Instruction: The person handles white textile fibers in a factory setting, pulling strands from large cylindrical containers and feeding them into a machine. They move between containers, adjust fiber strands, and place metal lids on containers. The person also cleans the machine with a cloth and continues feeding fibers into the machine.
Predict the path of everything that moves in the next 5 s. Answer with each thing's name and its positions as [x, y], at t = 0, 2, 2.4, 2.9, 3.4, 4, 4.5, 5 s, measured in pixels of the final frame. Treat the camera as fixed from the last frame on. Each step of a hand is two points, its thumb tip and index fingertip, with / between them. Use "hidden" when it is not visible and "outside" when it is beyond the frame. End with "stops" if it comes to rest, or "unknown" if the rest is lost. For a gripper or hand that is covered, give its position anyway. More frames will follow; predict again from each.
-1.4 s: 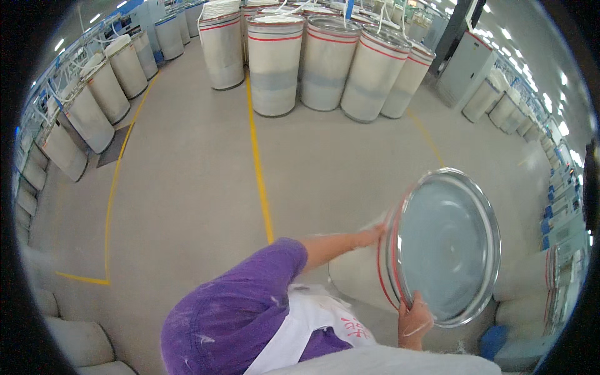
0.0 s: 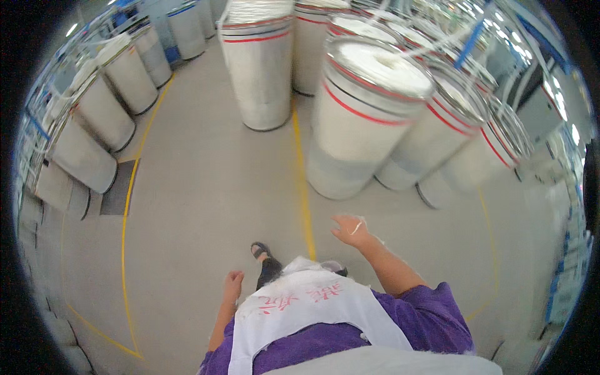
striped can heaped high with white fiber: hidden [238, 2] [247, 5] [249, 5] outside [254, 1] [264, 1] [262, 3]
left hand: [241, 272]/[241, 272] outside [204, 5]/[204, 3] [235, 9]/[237, 9] [258, 5]/[264, 7] [262, 6]/[271, 4] [269, 5]/[277, 4] [274, 3]/[282, 3]
right hand: [335, 233]/[337, 222] [224, 17]/[227, 14] [230, 17]/[234, 16] [247, 8]/[253, 8] [248, 6]/[254, 4] [246, 7]/[252, 7] [255, 5]/[260, 4] [247, 5]/[251, 4]

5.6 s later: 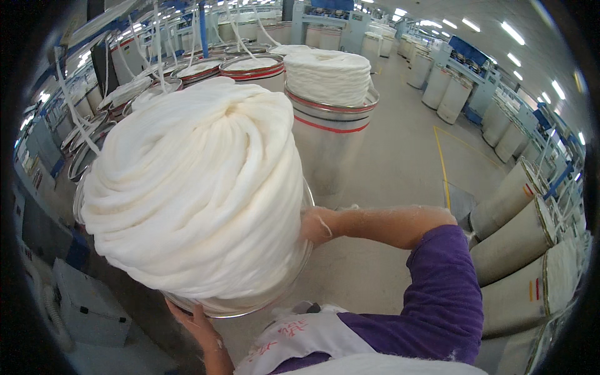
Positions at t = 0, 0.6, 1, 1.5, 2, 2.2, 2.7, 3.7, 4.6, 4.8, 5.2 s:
striped can heaped high with white fiber: [206, 216] [170, 278] [140, 313] [112, 325] [94, 306] [95, 311] [93, 310] [107, 329] stops
white can with red and black stripes: [143, 222] [143, 222] [143, 222] [143, 222] [143, 222] [143, 222] [130, 212] [149, 216] stops
partly filled can with peeling red stripe: [135, 178] [135, 178] [135, 178] [135, 178] [189, 148] [179, 143] [136, 138] stops
small coiled bundle of white fiber: [104, 184] [104, 184] [104, 184] [104, 184] [104, 184] [104, 184] [104, 184] [104, 184] [134, 214] [129, 201] [105, 166]
left hand: [196, 305]/[170, 295] [225, 344]/[199, 362] [191, 365]/outside outside [123, 305]/[115, 309] [115, 279]/[109, 284] [120, 304]/[115, 309] [141, 356]/[128, 362] [102, 253]/[93, 248] [109, 256]/[100, 253] [113, 233]/[116, 238]
right hand: [310, 244]/[294, 237] [235, 213]/[229, 216] [183, 241]/[172, 244] [149, 298]/[135, 295] [190, 141]/[191, 131] [181, 139]/[180, 127] [138, 203]/[140, 191] [162, 247]/[130, 243] [145, 225]/[128, 214] [129, 202]/[123, 195] [102, 151]/[103, 157]

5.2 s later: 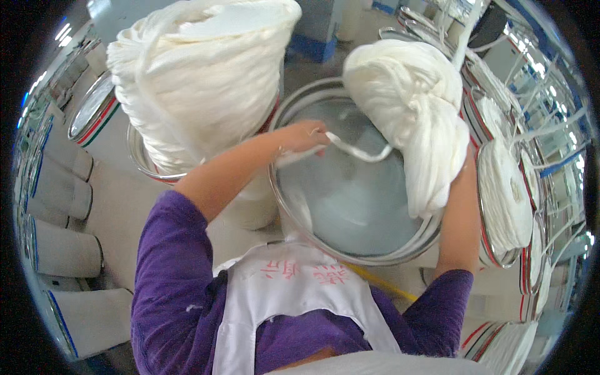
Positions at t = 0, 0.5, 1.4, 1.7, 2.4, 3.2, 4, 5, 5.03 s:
small coiled bundle of white fiber: [417, 108] outside [196, 18] stops
left hand: [325, 142]/[320, 143] [255, 211]/[258, 208] [191, 212]/[186, 185] [195, 156]/[208, 145] [206, 143]/[218, 140] [199, 180]/[216, 174] [207, 177]/[224, 175] [207, 182]/[225, 174] [207, 182]/[224, 173]
right hand: [437, 101]/[427, 100] outside [204, 164]/[237, 142] [211, 193]/[221, 183] [283, 281]/[287, 272] [301, 276]/[300, 271] [284, 291]/[284, 281] [233, 185]/[235, 180] [235, 184]/[237, 176]

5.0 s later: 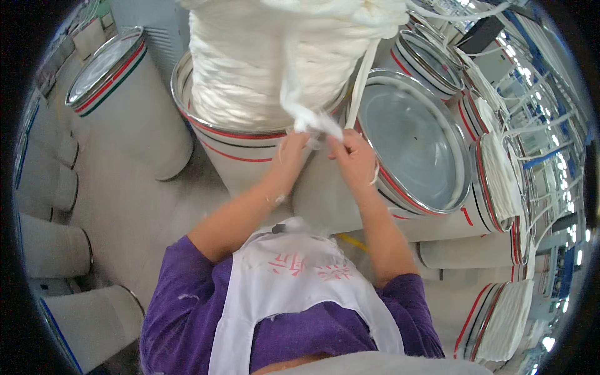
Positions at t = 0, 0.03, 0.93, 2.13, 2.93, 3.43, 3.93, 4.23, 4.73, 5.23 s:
white can with red and black stripes: [398, 155] [398, 155] [398, 155] [398, 155] [398, 155] [398, 155] [398, 155] [403, 167] [412, 218] [425, 291]
left hand: [310, 134]/[315, 132] [314, 134]/[318, 130] [326, 110]/[343, 106] [311, 115]/[321, 114] [296, 135]/[295, 141] [299, 131]/[304, 137] [283, 120]/[287, 129] [273, 133]/[269, 135] [312, 201]/[307, 200] [388, 239]/[384, 245]
right hand: [328, 142]/[327, 138] [331, 141]/[332, 134] [333, 132]/[339, 124] [316, 131]/[317, 122] [305, 147]/[308, 145] [315, 146]/[315, 140] [317, 143]/[316, 130] [359, 173]/[372, 160] [408, 293]/[426, 289] [390, 351]/[399, 337]

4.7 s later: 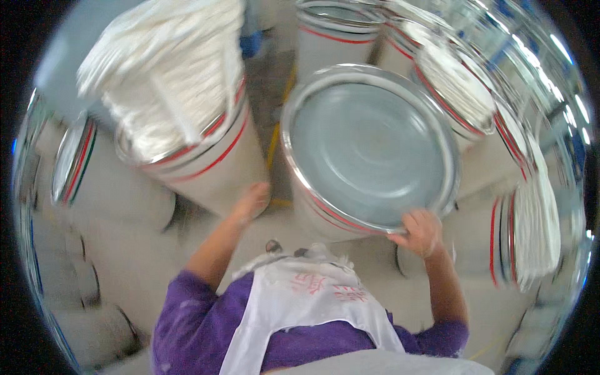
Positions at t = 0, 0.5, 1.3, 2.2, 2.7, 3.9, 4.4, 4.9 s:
striped can full of coiled white fiber: [497, 239] [497, 239] [497, 239] [497, 239] [517, 195] [501, 192] [478, 192] [458, 222]
white can with red and black stripes: [364, 159] [418, 228] [436, 291] [424, 358] stops
empty striped can with pink mark inside: [336, 37] [336, 37] [351, 45] [366, 45] [391, 68] [348, 63] [355, 79] [365, 153]
left hand: [263, 186]/[264, 188] [357, 192]/[361, 199] [328, 36]/[321, 30] [348, 53]/[339, 47] [364, 80]/[356, 72] [340, 70]/[328, 66] [349, 108]/[334, 100] [331, 158]/[318, 138]
right hand: [389, 236]/[407, 224] [397, 305]/[402, 286] [452, 282]/[460, 288] [468, 256]/[476, 255] [502, 250]/[509, 254] [489, 212]/[493, 215] [456, 180]/[460, 190] [413, 261]/[434, 250]

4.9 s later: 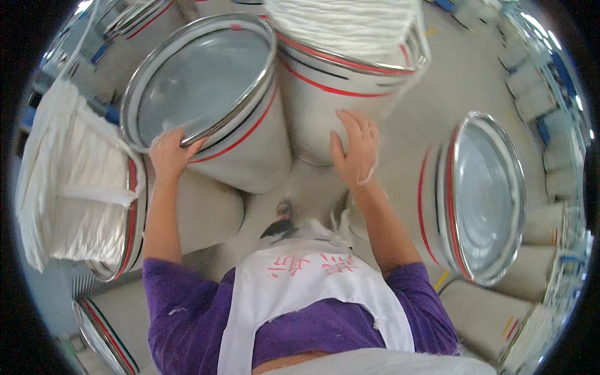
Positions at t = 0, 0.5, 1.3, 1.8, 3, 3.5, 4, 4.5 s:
striped can heaped high with white fiber: [122, 202] [122, 202] [122, 202] [122, 202] [122, 216] [124, 221] [125, 226] [117, 218]
striped can full of coiled white fiber: [342, 70] [340, 75] [340, 75] [340, 75] [259, 74] [225, 84] [199, 103] [171, 92]
white can with red and black stripes: [455, 202] [452, 201] [476, 83] stops
empty striped can with pink mark inside: [216, 108] [227, 154] [357, 244] [400, 261] hidden hidden hidden hidden
small coiled bundle of white fiber: [42, 173] [42, 173] [42, 173] [42, 173] [47, 210] [55, 218] [52, 225] [50, 232]
left hand: [204, 137]/[182, 137] [258, 204]/[237, 208] [364, 326]/[357, 319] [249, 275]/[239, 264] [138, 237]/[135, 248] [139, 237]/[135, 248] [143, 234]/[137, 248] [149, 238]/[142, 252]
right hand: [336, 134]/[340, 110] [447, 244]/[460, 243] [429, 196]/[440, 172] [371, 224]/[370, 209] [248, 103]/[243, 85] [205, 95]/[209, 81] [181, 101]/[187, 86] [143, 105]/[147, 94]

